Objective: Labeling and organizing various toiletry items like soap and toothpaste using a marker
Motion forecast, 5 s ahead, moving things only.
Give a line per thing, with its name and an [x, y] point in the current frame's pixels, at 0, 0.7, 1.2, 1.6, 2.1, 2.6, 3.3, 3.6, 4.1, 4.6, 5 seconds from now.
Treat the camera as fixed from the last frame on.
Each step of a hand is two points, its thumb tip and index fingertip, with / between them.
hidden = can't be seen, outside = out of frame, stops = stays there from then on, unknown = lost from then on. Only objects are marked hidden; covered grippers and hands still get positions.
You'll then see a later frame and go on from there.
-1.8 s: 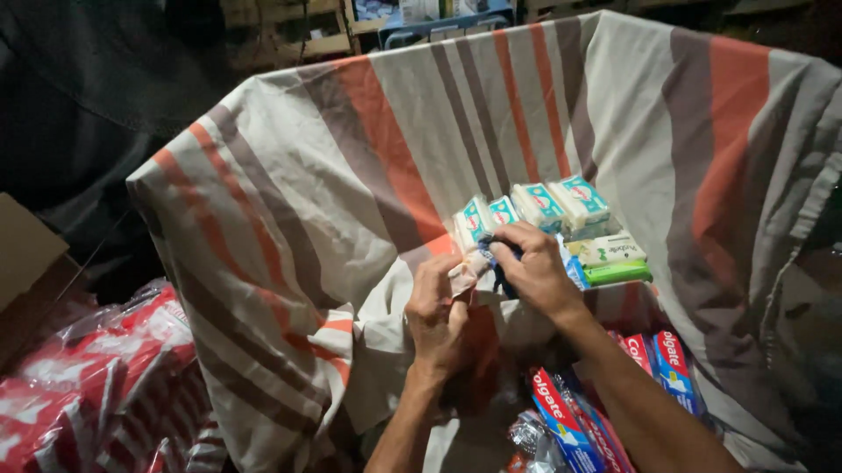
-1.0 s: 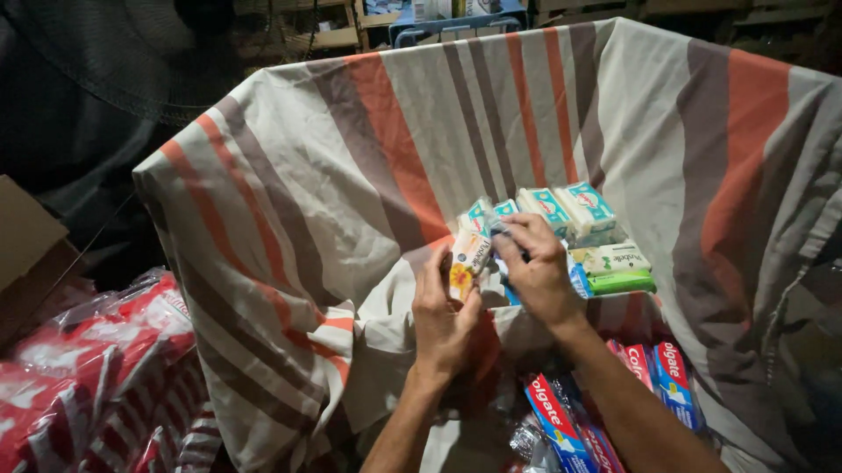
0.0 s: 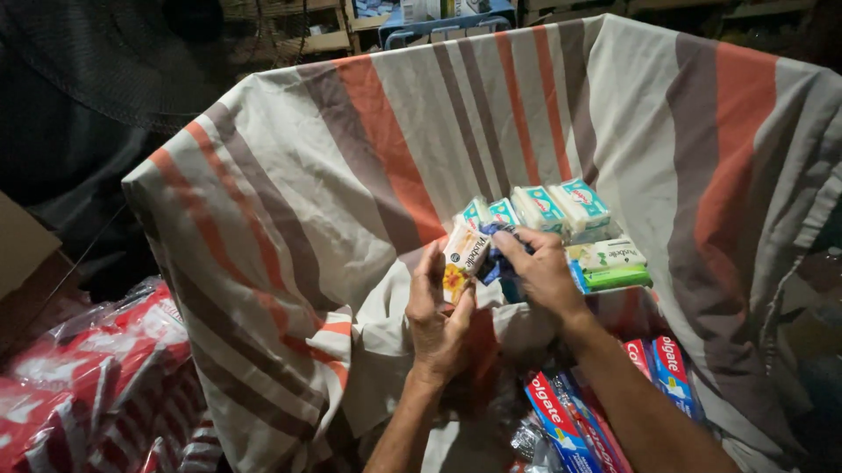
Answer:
cream soap bar with orange flower wrapper: [463, 260] [429, 249] [435, 246] [456, 258] [439, 251] [456, 265] [452, 254] [430, 250] [432, 251] [437, 261] [437, 267]
dark blue patterned cloth: [496, 252] [466, 267] [479, 266] [479, 249] [475, 277] [460, 238] [481, 245] [471, 276] [451, 263] [467, 257] [468, 246]
left hand: [474, 284]/[435, 241] [441, 267]/[404, 237] [447, 268]/[410, 235] [465, 277]/[434, 236] [453, 270]/[414, 232] [455, 288]/[453, 253] [452, 285]/[440, 250] [444, 267]/[414, 244] [437, 259]/[423, 235] [437, 257]/[434, 235] [419, 254]/[428, 235]
right hand: [493, 234]/[494, 254] [467, 271]/[474, 288] [469, 272]/[468, 273] [482, 255]/[474, 252] [486, 283]/[468, 278] [483, 254]/[458, 249] [485, 254]/[474, 253] [469, 279]/[456, 276] [466, 283]/[448, 268] [473, 267]/[458, 243] [479, 264]/[463, 246]

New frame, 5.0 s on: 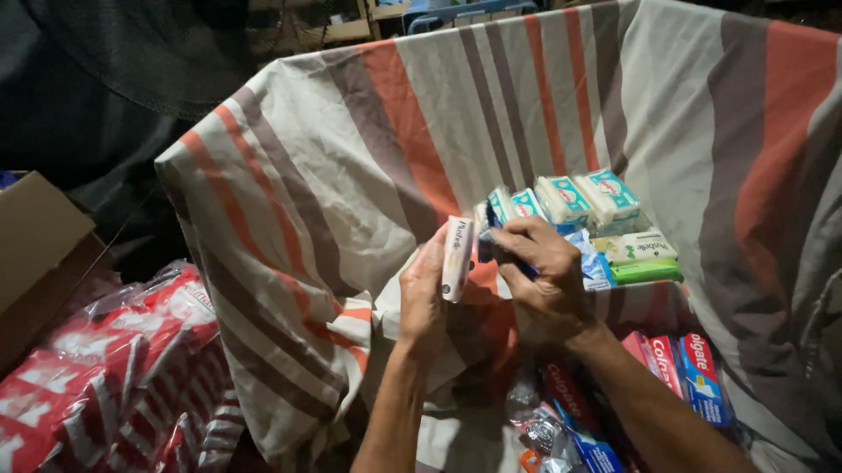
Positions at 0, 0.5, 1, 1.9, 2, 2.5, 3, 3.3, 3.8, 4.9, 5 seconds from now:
cream soap bar with orange flower wrapper: [457, 258] [467, 261] [473, 266] [436, 252] [438, 252] [472, 253] [466, 249] [451, 241] [449, 239] [458, 244] [459, 255]
dark blue patterned cloth: [489, 236] [493, 234] [525, 222] [483, 262] [486, 266] [522, 228] [511, 222] [476, 250] [474, 272] [457, 265] [485, 236]
left hand: [439, 244]/[448, 225] [464, 250]/[460, 223] [479, 270]/[459, 236] [440, 254]/[418, 240] [444, 252]/[420, 238] [473, 263]/[455, 244] [465, 263]/[451, 243] [452, 254]/[434, 242] [448, 254]/[432, 242] [434, 252]/[457, 253] [450, 250]/[471, 250]
right hand: [500, 256]/[485, 236] [503, 253]/[485, 233] [532, 230]/[520, 212] [475, 280]/[478, 264] [466, 286]/[475, 265] [505, 234]/[511, 222] [513, 236]/[502, 230] [481, 261]/[472, 263] [473, 269]/[474, 280] [469, 304]/[450, 271] [489, 262]/[474, 240]

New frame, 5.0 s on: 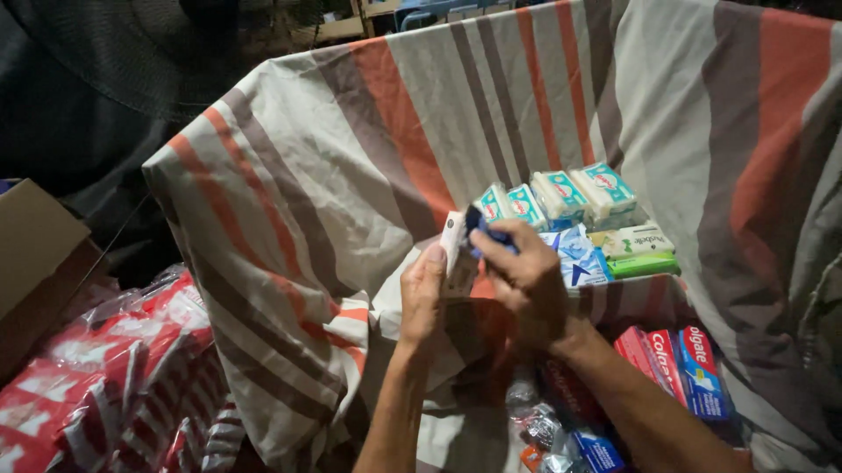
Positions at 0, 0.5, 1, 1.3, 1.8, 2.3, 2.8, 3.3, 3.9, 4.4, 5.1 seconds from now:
cream soap bar with orange flower wrapper: [457, 252] [459, 243] [497, 259] [503, 259] [508, 273] stops
dark blue patterned cloth: [483, 233] [425, 317] [448, 362] [441, 364] [463, 303] [478, 255] [520, 221] [491, 256] [487, 223] [495, 214] [477, 267]
blue and white soap packet: hidden hidden hidden hidden hidden outside [440, 401] [474, 239] [481, 264] [484, 254] [471, 242]
left hand: [448, 247]/[469, 246] [451, 243]/[453, 225] [508, 258]/[480, 269] [517, 259]/[488, 254] [479, 279]/[479, 269] outside [445, 387]/[446, 380] [447, 223]/[477, 225] [462, 229]/[492, 237] [465, 227]/[491, 233] [447, 217]/[470, 235]
right hand: [487, 259]/[472, 237] [433, 339]/[427, 331] [474, 389]/[453, 376] [466, 387]/[449, 375] [482, 339]/[466, 324] [497, 291]/[480, 267] [532, 247]/[517, 216] [494, 284]/[471, 256] [499, 249]/[476, 227] [505, 242]/[487, 217] [482, 286]/[466, 278]

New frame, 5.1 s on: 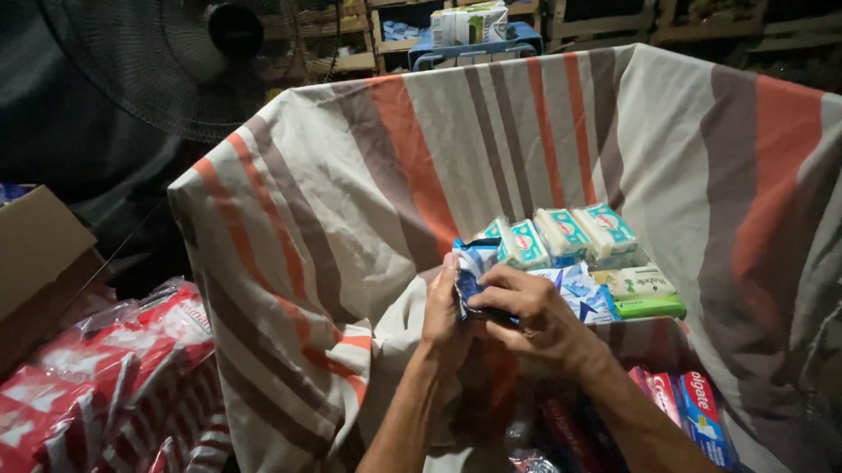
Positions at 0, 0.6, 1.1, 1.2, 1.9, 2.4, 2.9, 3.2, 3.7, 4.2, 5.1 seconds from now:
dark blue patterned cloth: [479, 297] [521, 240] [499, 253] [494, 251] [502, 250] [489, 276] [473, 282] [478, 294] [510, 235] [500, 251] [488, 267]
blue and white soap packet: [474, 272] [482, 277] [478, 286] [481, 286] [486, 285] [462, 277] [457, 276] [455, 277] [471, 277] stops
left hand: [451, 246]/[473, 265] [458, 241]/[489, 255] [464, 249]/[484, 252] [468, 255]/[488, 264] [465, 255]/[487, 283] [446, 246]/[468, 256] [440, 247]/[469, 253] [440, 244]/[469, 248] [459, 250]/[469, 250] [447, 245]/[461, 256] [442, 246]/[463, 274]
right hand: [482, 317]/[467, 307] [522, 262]/[510, 245] [507, 279]/[492, 259] [496, 284]/[479, 259] [514, 271]/[495, 251] [491, 301]/[483, 288] [482, 309]/[465, 293] [483, 311]/[472, 307] [513, 257]/[506, 233] [509, 264]/[494, 251] [492, 284]/[479, 284]

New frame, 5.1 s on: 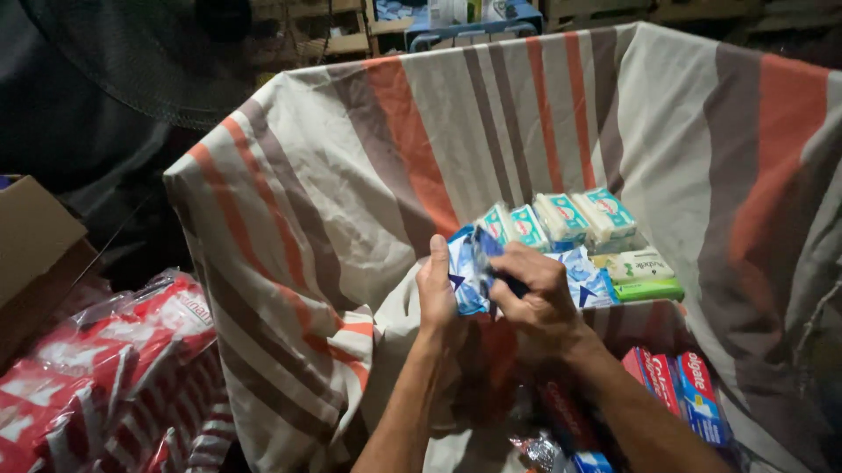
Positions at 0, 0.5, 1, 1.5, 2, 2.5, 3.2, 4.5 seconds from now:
dark blue patterned cloth: [487, 258] [510, 235] [507, 241] [479, 272] [475, 260] [486, 278] [498, 240] [491, 251]
blue and white soap packet: [466, 272] [477, 283] [479, 283] [463, 279] [452, 270] [457, 245] [493, 273] [468, 259]
left hand: [440, 236]/[462, 264] [457, 238]/[479, 264] [470, 238]/[486, 272] [449, 238]/[472, 259] [434, 243]/[448, 252] [470, 255]/[462, 244] [499, 285]/[501, 254] [472, 241]/[485, 241]
right hand: [491, 275]/[478, 275] [515, 255]/[498, 238] [510, 256]/[493, 230] [494, 288]/[473, 277] [480, 288]/[465, 274] [491, 301]/[469, 284] [506, 269]/[493, 250] [499, 290]/[478, 254]

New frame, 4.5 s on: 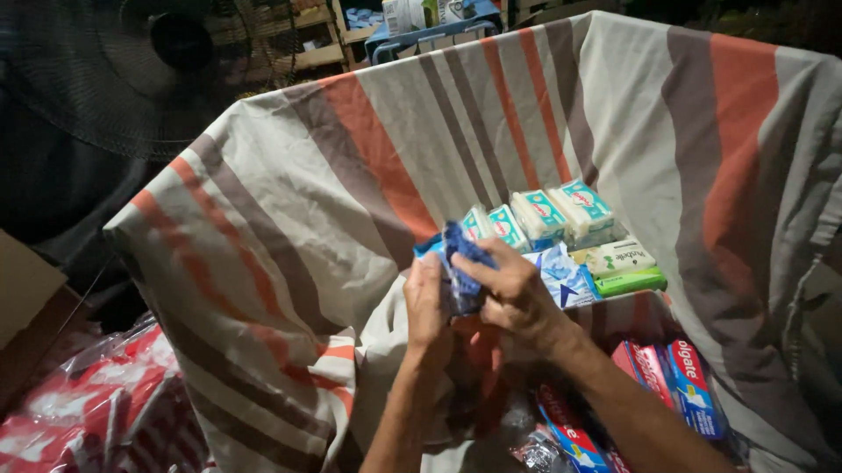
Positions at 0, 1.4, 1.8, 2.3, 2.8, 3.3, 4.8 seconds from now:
dark blue patterned cloth: [463, 258] [448, 269] [478, 240] [443, 267] [492, 238] [450, 251] [485, 250]
blue and white soap packet: [441, 268] [433, 283] [451, 281] [433, 286] [453, 281] [429, 270] [459, 275]
left hand: [442, 250]/[457, 248] [421, 250]/[448, 245] [442, 252]/[462, 241] [436, 257]/[448, 238] [461, 271]/[459, 239] [424, 257]/[416, 226] [476, 275]/[470, 266]
right hand: [476, 296]/[450, 263] [457, 295]/[438, 272] [477, 254]/[470, 242] [454, 320]/[431, 290] [488, 246]/[487, 224] [452, 281]/[462, 283] [496, 261]/[484, 259]

